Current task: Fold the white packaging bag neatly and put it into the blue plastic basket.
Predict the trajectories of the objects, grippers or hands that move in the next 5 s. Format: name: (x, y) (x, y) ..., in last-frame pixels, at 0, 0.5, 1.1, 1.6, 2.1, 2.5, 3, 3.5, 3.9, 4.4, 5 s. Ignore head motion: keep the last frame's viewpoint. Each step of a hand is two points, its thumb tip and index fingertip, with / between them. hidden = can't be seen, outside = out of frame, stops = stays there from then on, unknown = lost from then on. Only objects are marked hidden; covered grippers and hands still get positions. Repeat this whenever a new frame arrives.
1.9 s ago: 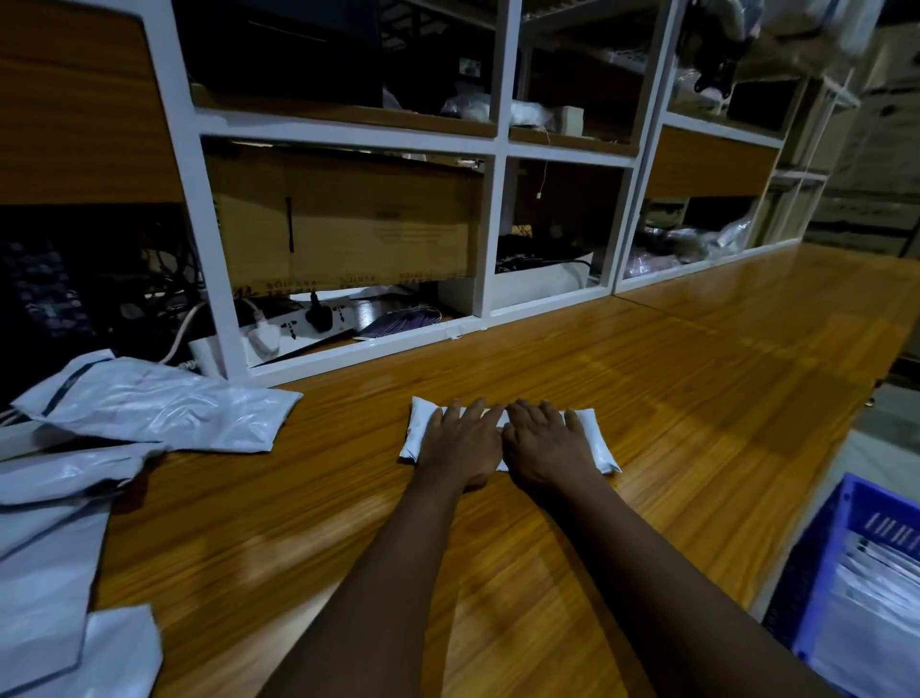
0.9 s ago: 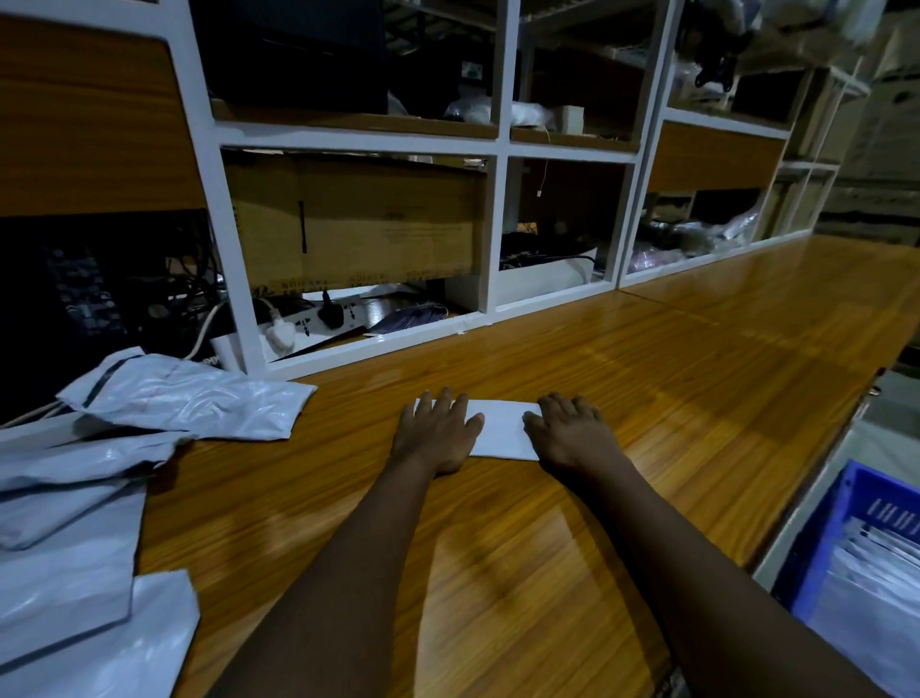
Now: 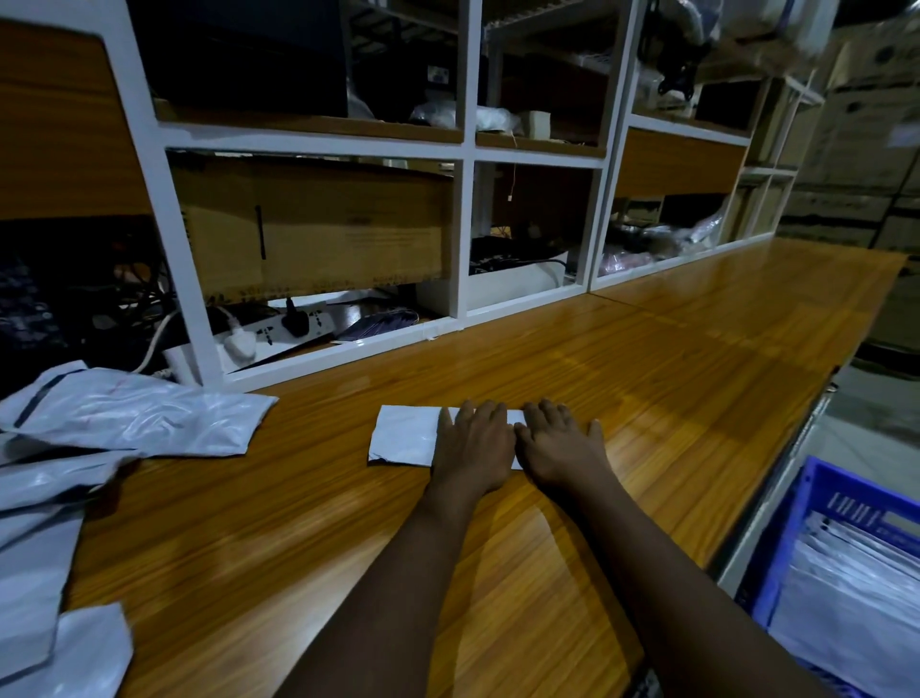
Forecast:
white plastic packaging bag: (482, 438) (485, 438) (484, 438) (460, 439) (471, 437) (464, 439) (470, 437) (466, 438) stops
left hand: (508, 431)/(500, 395) (484, 408)/(444, 392) (445, 411)/(409, 393) (415, 420)/(395, 389) (432, 433)/(420, 402) (429, 436)/(417, 402) (478, 440)/(476, 398) (480, 433)/(485, 399) (484, 426)/(480, 398) (467, 444)/(428, 398) (430, 445)/(388, 406)
right hand: (518, 424)/(529, 397) (518, 423)/(530, 399) (517, 425)/(528, 402) (502, 416)/(507, 394) (452, 443)/(452, 408) (485, 437)/(492, 417) (498, 436)/(517, 421) (493, 422)/(489, 410) (490, 426)/(494, 398) (475, 437)/(492, 400) (508, 435)/(526, 410)

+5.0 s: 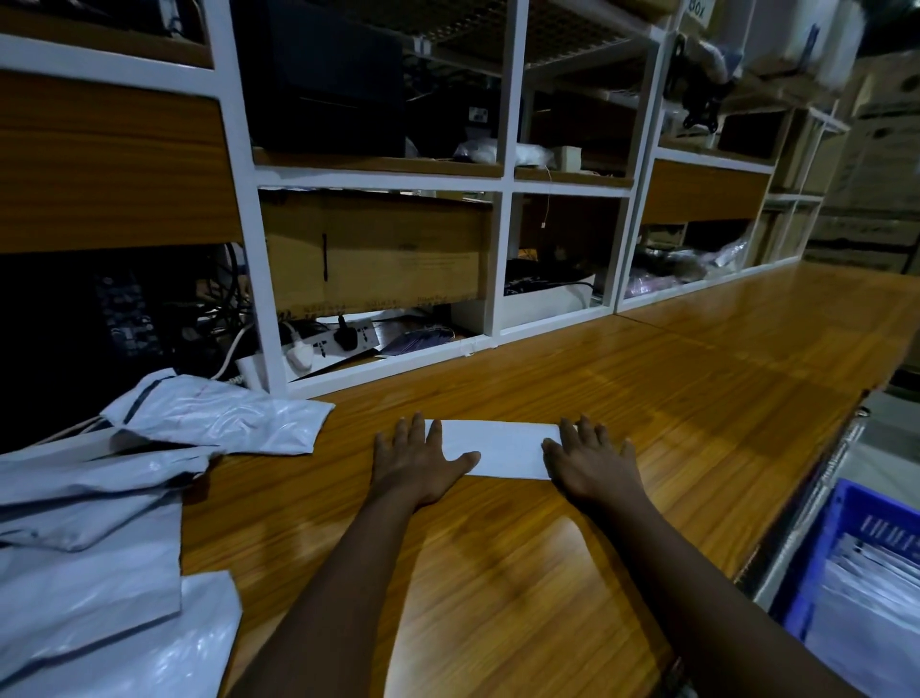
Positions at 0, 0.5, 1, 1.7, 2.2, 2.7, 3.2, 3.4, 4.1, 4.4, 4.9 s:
left hand: (475, 451)/(434, 415) (483, 438)/(473, 405) (510, 436)/(499, 408) (502, 450)/(479, 416) (490, 448)/(472, 414) (479, 454)/(450, 418) (506, 455)/(506, 414) (507, 446)/(501, 415) (488, 449)/(465, 415) (475, 451)/(468, 414) (503, 498)/(500, 457)
right hand: (547, 444)/(562, 422) (524, 473)/(537, 437) (519, 432)/(521, 416) (522, 462)/(529, 464) (510, 457)/(537, 418) (545, 454)/(559, 432) (512, 450)/(515, 426) (507, 442)/(516, 428) (523, 451)/(527, 445) (525, 463)/(542, 442) (506, 505)/(514, 491)

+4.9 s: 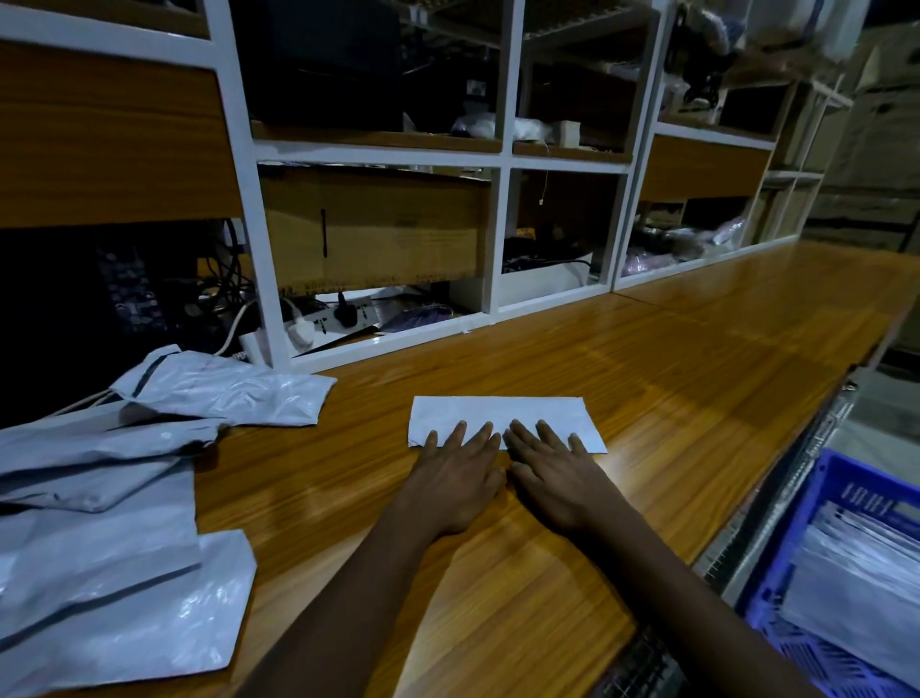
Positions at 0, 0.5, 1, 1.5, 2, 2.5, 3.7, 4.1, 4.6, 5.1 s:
left hand: (501, 464)/(498, 427) (466, 449)/(455, 415) (481, 424)/(466, 390) (493, 410)/(477, 385) (473, 407)/(452, 381) (467, 406)/(448, 383) (492, 424)/(478, 387) (473, 430)/(454, 393) (478, 458)/(471, 421) (466, 446)/(460, 412)
right hand: (504, 469)/(512, 459) (528, 460)/(535, 446) (519, 444)/(537, 419) (510, 421)/(527, 441) (524, 424)/(531, 411) (531, 417)/(539, 417) (499, 421)/(514, 389) (502, 418)/(515, 388) (504, 465)/(505, 434) (534, 436)/(533, 428)

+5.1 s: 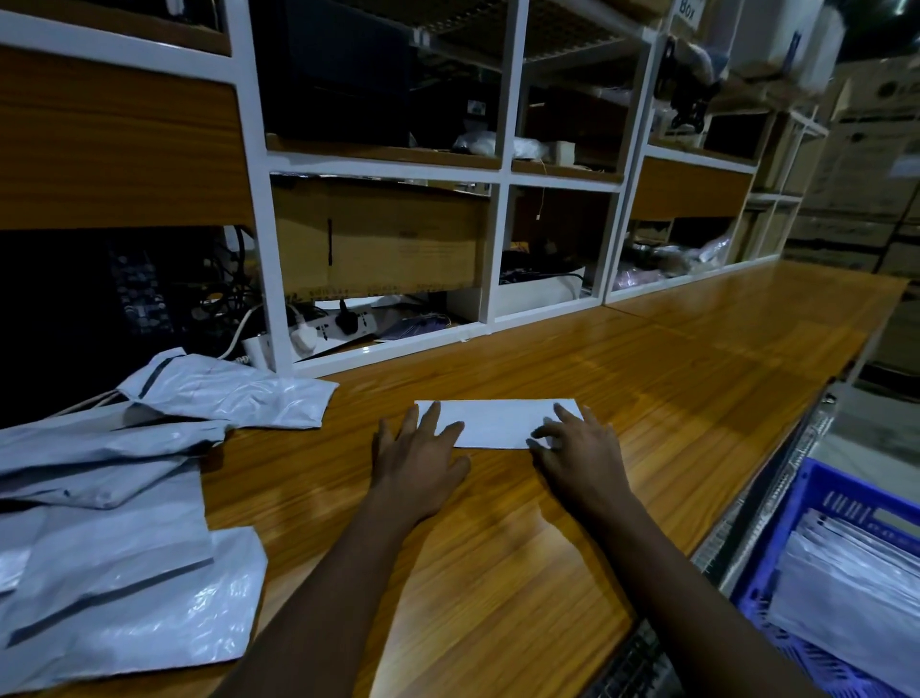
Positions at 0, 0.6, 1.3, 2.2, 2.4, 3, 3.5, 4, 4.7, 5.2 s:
white plastic packaging bag: (499, 423) (509, 415) (723, 437) (894, 620) (889, 622) (885, 619) (887, 642) (887, 642) hidden hidden
white plastic packaging bag with black strip: (229, 391) (229, 391) (229, 391) (229, 391) (229, 391) (229, 391) (229, 391) (229, 391) (229, 391) (268, 402)
left hand: (468, 449)/(461, 417) (492, 423)/(492, 421) (707, 399)/(689, 402) (839, 592)/(840, 590) (847, 592)/(848, 587) (839, 609)/(875, 552) (871, 535)/(886, 466) (638, 413)/(618, 337) (324, 433)/(303, 399) (336, 424)/(330, 385)
right hand: (533, 441)/(532, 433) (528, 435)/(533, 422) (762, 413)/(758, 432) (915, 624)/outside (873, 654)/(895, 588) (885, 653)/outside (890, 552)/outside (647, 420)/(658, 376) (369, 415)/(379, 390) (389, 413)/(400, 389)

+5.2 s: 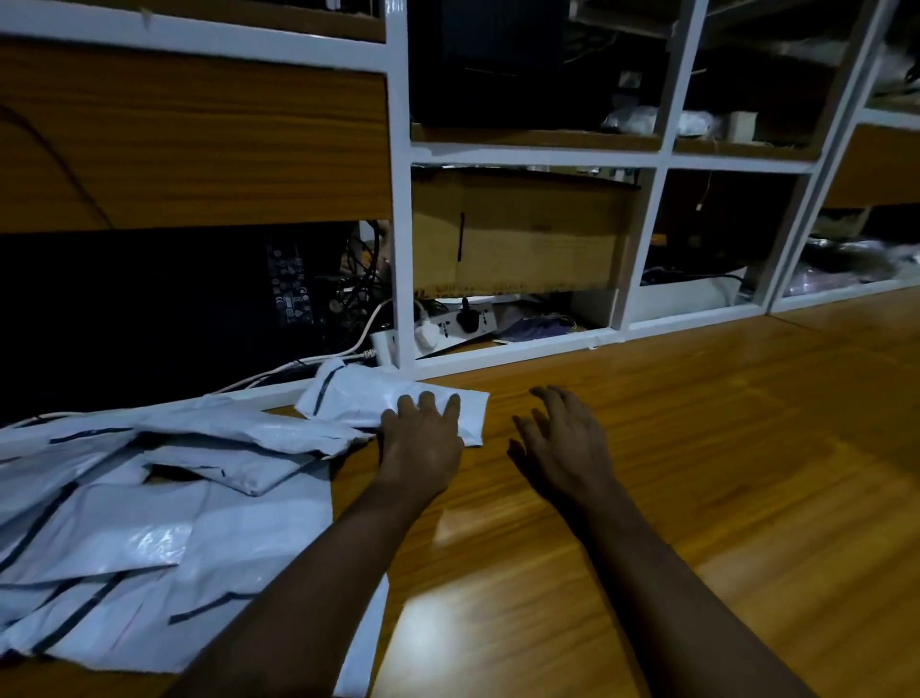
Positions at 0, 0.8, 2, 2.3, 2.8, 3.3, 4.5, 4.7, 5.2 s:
white plastic packaging bag with black strip: (392, 402) (517, 450) (566, 469) (580, 470) (590, 472) (591, 463) (595, 495) (597, 497) (595, 484)
left hand: (456, 432)/(452, 390) (585, 472)/(564, 421) (564, 447)/(550, 432) (585, 447)/(567, 437) (588, 462)/(585, 420) (587, 446)/(584, 415) (595, 497)/(596, 451) (596, 499)/(594, 454) (597, 480)/(594, 438)
right hand: (513, 429)/(525, 402) (592, 471)/(589, 428) (604, 488)/(616, 474) (610, 457)/(612, 444) (593, 467)/(594, 427) (591, 451)/(591, 417) (608, 498)/(601, 463) (607, 504)/(600, 470) (608, 484)/(605, 452)

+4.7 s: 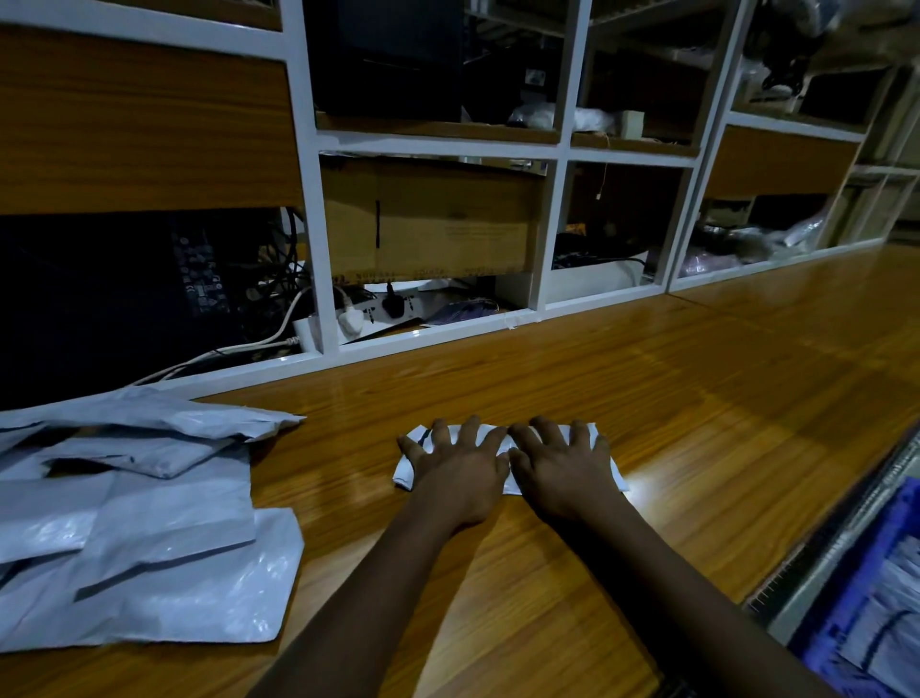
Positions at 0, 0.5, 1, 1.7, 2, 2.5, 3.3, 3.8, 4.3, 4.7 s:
white plastic packaging bag with black strip: (510, 458) (510, 446) (508, 428) stops
left hand: (502, 455)/(502, 417) (504, 439)/(503, 404) (506, 418)/(500, 388) (506, 426)/(503, 392) (506, 435)/(496, 394) (515, 477)/(504, 427) (490, 418)/(484, 383) (496, 408)/(497, 383) (490, 407)/(484, 387) (489, 402)/(459, 384)
right hand: (510, 458)/(510, 433) (511, 441)/(515, 417) (510, 418)/(514, 396) (509, 434)/(511, 394) (516, 440)/(514, 409) (529, 481)/(524, 439) (515, 429)/(527, 396) (505, 412)/(510, 385) (512, 420)/(523, 416) (513, 407)/(545, 395)

